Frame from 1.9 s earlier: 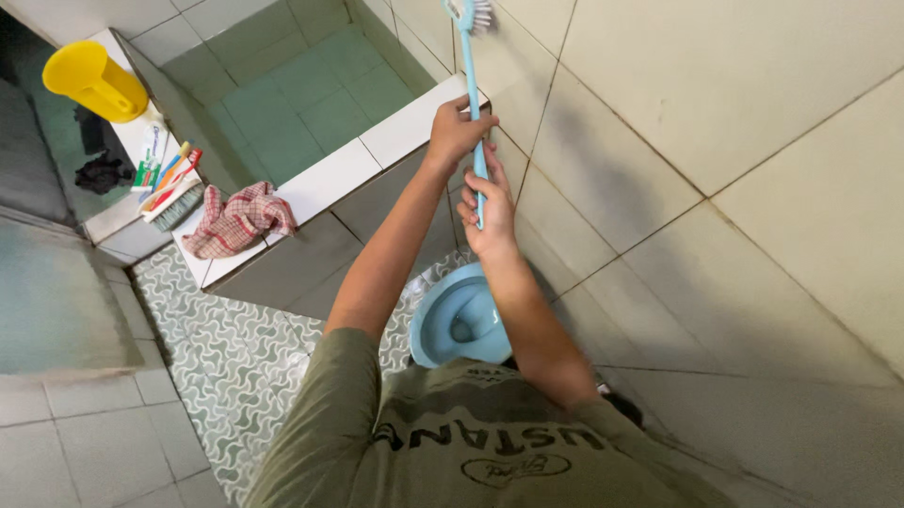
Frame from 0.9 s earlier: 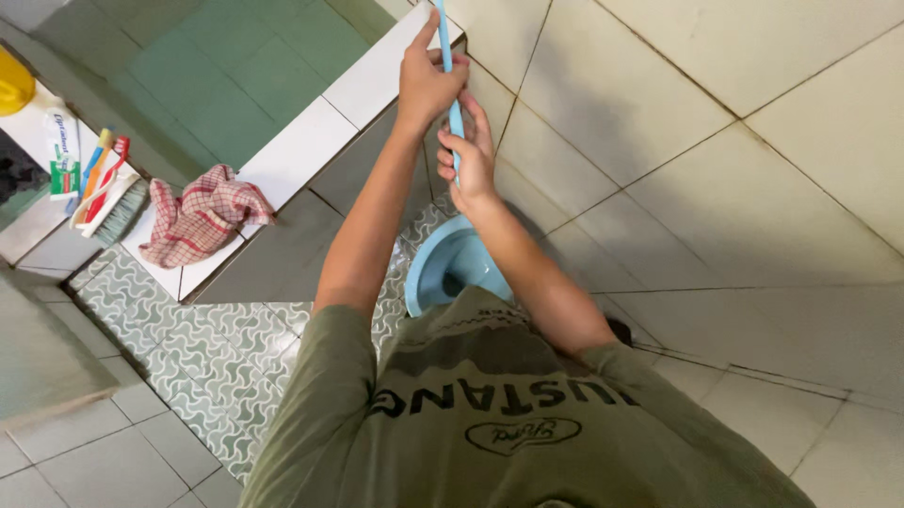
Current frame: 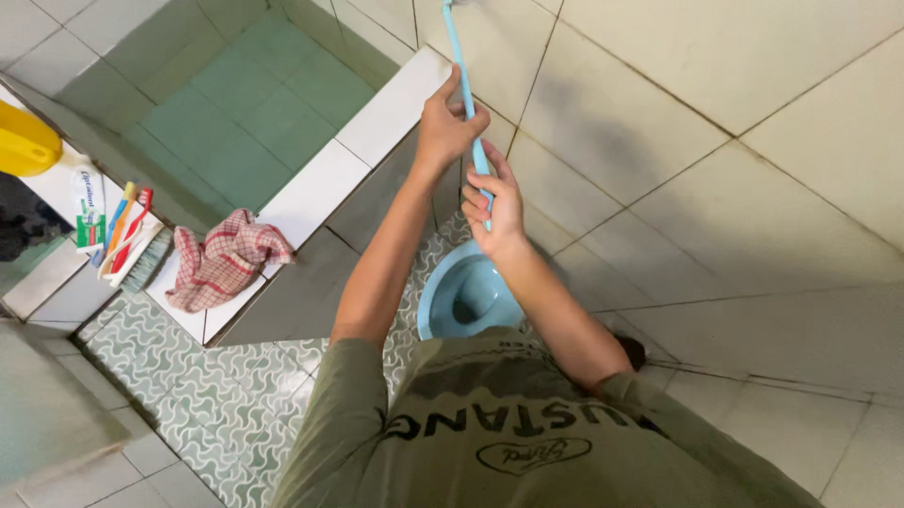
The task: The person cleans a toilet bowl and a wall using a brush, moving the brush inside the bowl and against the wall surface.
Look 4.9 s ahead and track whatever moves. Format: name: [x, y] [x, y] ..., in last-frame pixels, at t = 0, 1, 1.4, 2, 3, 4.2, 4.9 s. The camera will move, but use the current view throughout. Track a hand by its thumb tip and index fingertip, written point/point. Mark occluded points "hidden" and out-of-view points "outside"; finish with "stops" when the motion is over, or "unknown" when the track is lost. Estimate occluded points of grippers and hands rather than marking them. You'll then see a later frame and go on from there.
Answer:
left hand: [484, 114]/[456, 65] [467, 113]/[452, 58] [473, 107]/[461, 50] [466, 107]/[450, 56] [473, 111]/[459, 67] [466, 93]/[444, 60] [471, 103]/[451, 71]
right hand: [476, 169]/[481, 133] [449, 206]/[458, 164] [449, 207]/[453, 158] [448, 200]/[448, 163] [456, 205]/[464, 164] [465, 168]/[467, 149] [467, 173]/[471, 152]

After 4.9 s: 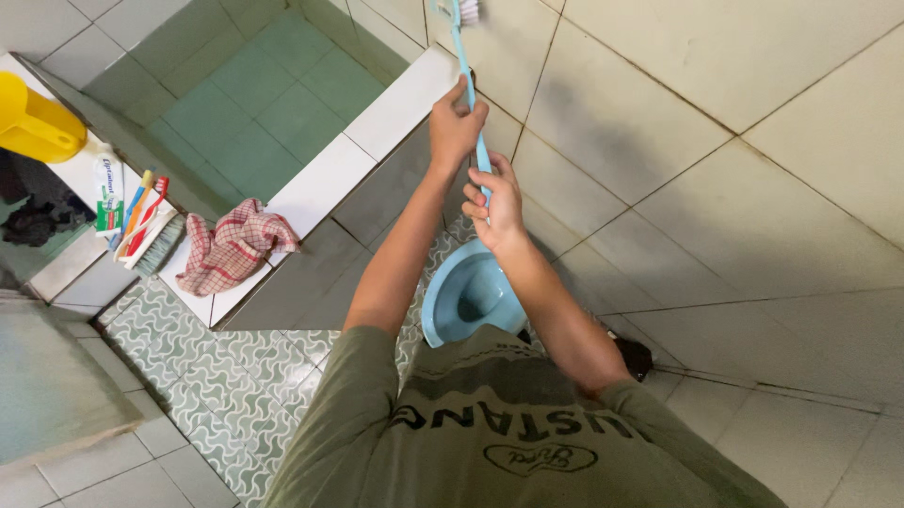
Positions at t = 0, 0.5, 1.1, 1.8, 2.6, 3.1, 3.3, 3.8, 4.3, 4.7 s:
light blue long-handled toilet brush: [470, 93] [476, 96] [481, 95] [482, 102] [479, 95] [485, 88] [470, 133] [412, 183] [416, 202] [381, 197]
left hand: [482, 105]/[464, 75] [483, 104]/[467, 74] [489, 97]/[471, 62] [491, 104]/[471, 74] [487, 95]/[467, 58] [492, 89]/[470, 46] [480, 134]/[460, 102] [401, 199]/[409, 168] [425, 192]/[405, 195] [391, 175]/[383, 190]
right hand: [474, 172]/[480, 152] [481, 173]/[484, 154] [485, 175]/[488, 153] [492, 170]/[490, 156] [488, 172]/[486, 151] [495, 170]/[491, 146] [486, 185]/[476, 175] [470, 219]/[446, 222] [471, 213]/[460, 219] [424, 235]/[410, 207]

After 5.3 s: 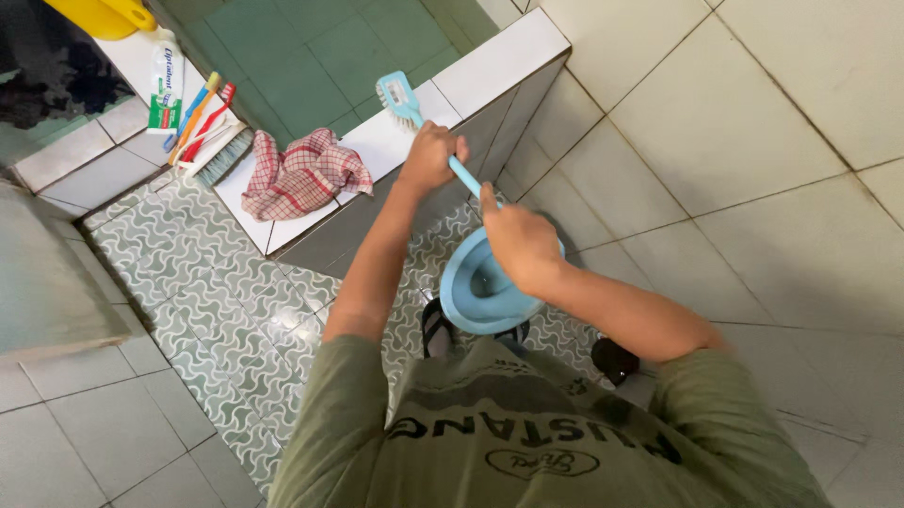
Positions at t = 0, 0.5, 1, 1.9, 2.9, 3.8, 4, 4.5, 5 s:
light blue long-handled toilet brush: [448, 155] [451, 166] [484, 184] [509, 132] [490, 134] [456, 178] [452, 146] [460, 131] [485, 118]
left hand: [463, 143]/[448, 160] [461, 150]/[448, 167] [495, 178]/[487, 181] [530, 165]/[529, 151] [525, 156]/[519, 162] [501, 195]/[488, 208] [492, 165]/[478, 177] [499, 166]/[491, 166] [521, 154]/[511, 154]
right hand: [503, 223]/[493, 187] [506, 232]/[494, 196] [534, 237]/[526, 206] [532, 183]/[536, 161] [539, 198]/[532, 160] [516, 256]/[501, 216] [498, 228]/[492, 177] [510, 210]/[502, 168] [530, 196]/[530, 154]

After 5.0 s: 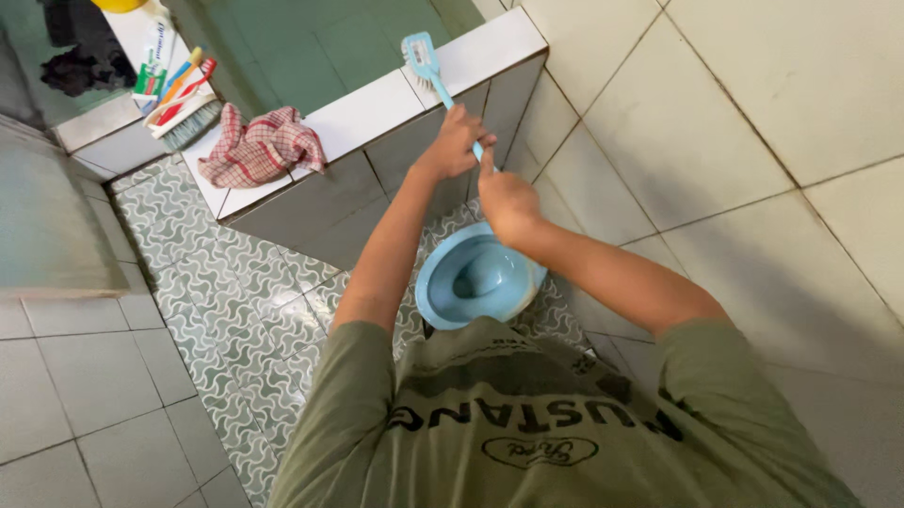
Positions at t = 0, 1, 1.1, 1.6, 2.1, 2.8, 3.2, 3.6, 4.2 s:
light blue long-handled toilet brush: [452, 109] [452, 130] [448, 131] [402, 151] [413, 134] [469, 82] [491, 70] [506, 69] [475, 93]
left hand: [490, 147]/[480, 147] [488, 171]/[479, 168] [488, 169]/[473, 171] [454, 181]/[430, 187] [459, 154]/[444, 166] [510, 105]/[491, 117] [522, 116]/[517, 114] [530, 114]/[520, 113] [511, 129]/[492, 133]
right hand: [494, 189]/[495, 146] [492, 210]/[493, 170] [485, 209]/[488, 163] [456, 226]/[446, 182] [472, 207]/[463, 153] [507, 164]/[500, 125] [534, 141]/[527, 104] [545, 160]/[533, 112] [533, 192]/[512, 138]

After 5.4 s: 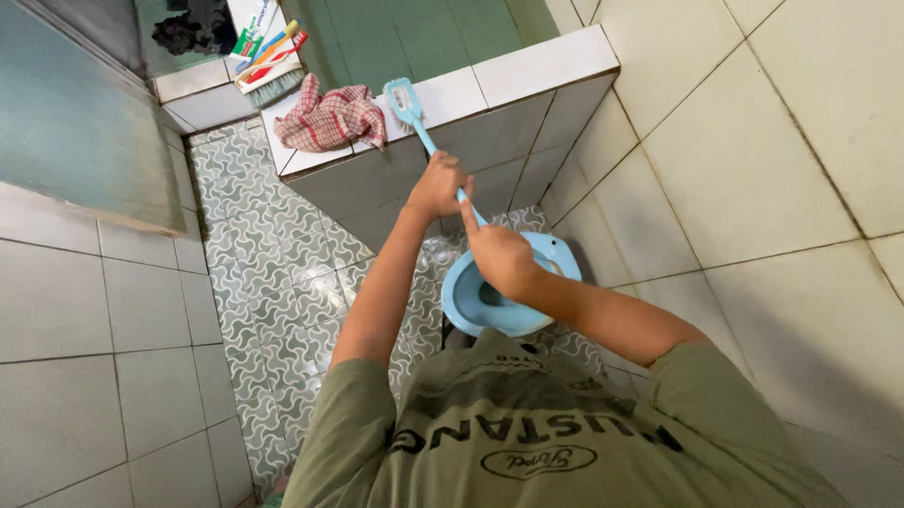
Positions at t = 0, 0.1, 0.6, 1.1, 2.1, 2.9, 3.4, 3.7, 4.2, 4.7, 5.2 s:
light blue long-handled toilet brush: [438, 159] [436, 169] [473, 147] [522, 119] [472, 124] [453, 112] [495, 109] [519, 138] [511, 128] [475, 133] [437, 121]
left hand: [471, 185]/[458, 193] [470, 197]/[455, 205] [503, 177]/[489, 186] [547, 162]/[534, 166] [505, 155]/[490, 164] [487, 138]/[473, 146] [529, 149]/[513, 155] [545, 178]/[528, 183] [539, 170]/[526, 175] [504, 171]/[489, 175] [474, 148]/[457, 158]
right hand: [490, 253]/[470, 198] [490, 266]/[470, 212] [503, 239]/[498, 194] [537, 219]/[541, 170] [518, 223]/[500, 167] [503, 205]/[483, 150] [533, 211]/[523, 156] [537, 254]/[536, 194] [529, 240]/[530, 182] [496, 232]/[493, 181] [483, 219]/[466, 163]

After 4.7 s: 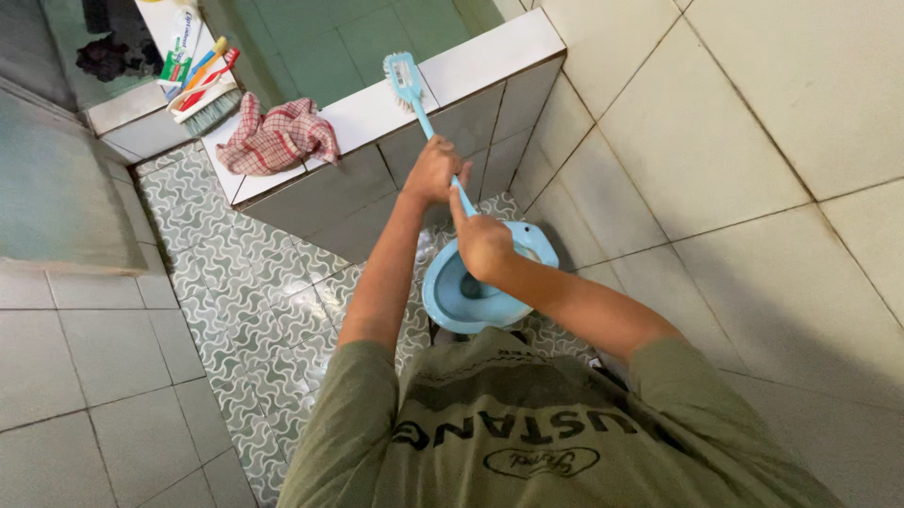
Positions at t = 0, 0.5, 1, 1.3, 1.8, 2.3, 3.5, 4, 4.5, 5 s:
light blue long-handled toilet brush: [432, 138] [390, 131] [436, 132] [461, 130] [491, 102] [504, 85] [491, 154] [480, 204] [474, 215] [420, 335]
left hand: [467, 172]/[453, 178] [433, 153]/[418, 166] [478, 161]/[461, 169] [496, 169]/[478, 175] [520, 141]/[502, 145] [530, 124]/[512, 128] [526, 183]/[509, 190] [517, 229]/[500, 239] [511, 244]/[492, 248] [451, 347]/[451, 336]
right hand: [469, 236]/[457, 185] [453, 225]/[428, 171] [493, 229]/[472, 181] [494, 237]/[485, 183] [508, 208]/[509, 151] [514, 174]/[514, 124] [539, 256]/[517, 199] [534, 296]/[509, 247] [524, 310]/[502, 257] [472, 357]/[445, 333]

